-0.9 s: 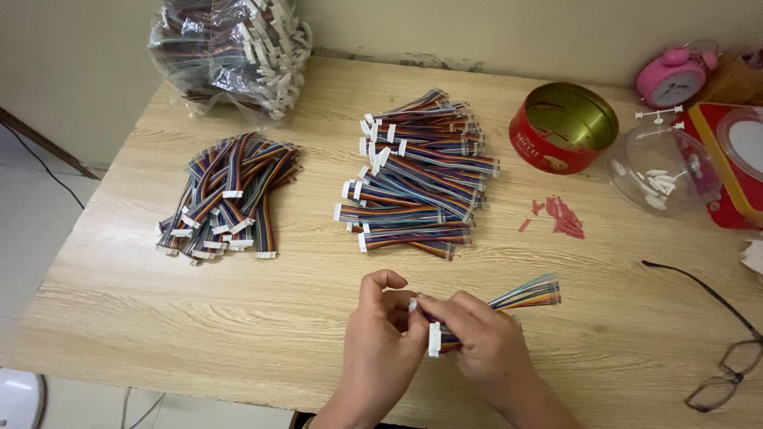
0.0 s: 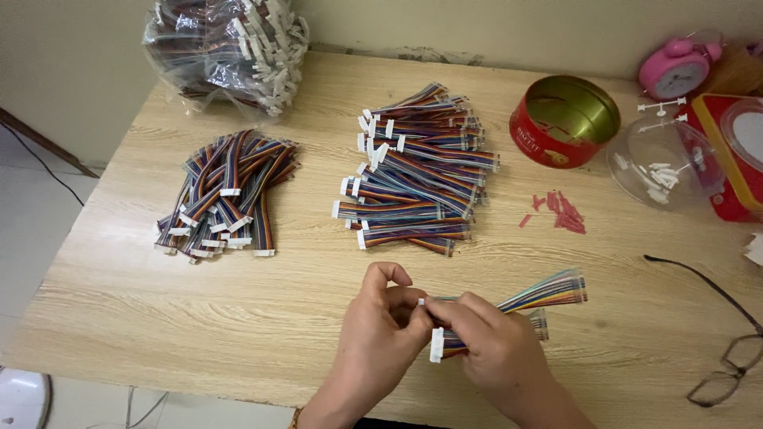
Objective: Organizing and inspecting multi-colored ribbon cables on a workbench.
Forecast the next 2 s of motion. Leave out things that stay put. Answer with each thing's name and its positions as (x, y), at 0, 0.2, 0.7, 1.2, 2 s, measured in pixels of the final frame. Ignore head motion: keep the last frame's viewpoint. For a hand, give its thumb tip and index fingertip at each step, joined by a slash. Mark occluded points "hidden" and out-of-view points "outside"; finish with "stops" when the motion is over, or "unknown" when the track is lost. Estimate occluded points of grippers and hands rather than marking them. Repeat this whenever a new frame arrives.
small bunch of rainbow ribbon cables with white connectors: (501, 315) (502, 314) (492, 307) (488, 297) (501, 304)
left hand: (423, 308)/(407, 283) (426, 303)/(409, 287) (420, 296)/(405, 280) (412, 292)/(413, 273) (410, 300)/(421, 288)
right hand: (449, 332)/(434, 302) (444, 330)/(433, 301) (429, 332)/(425, 288) (436, 328)/(426, 279) (427, 315)/(451, 313)

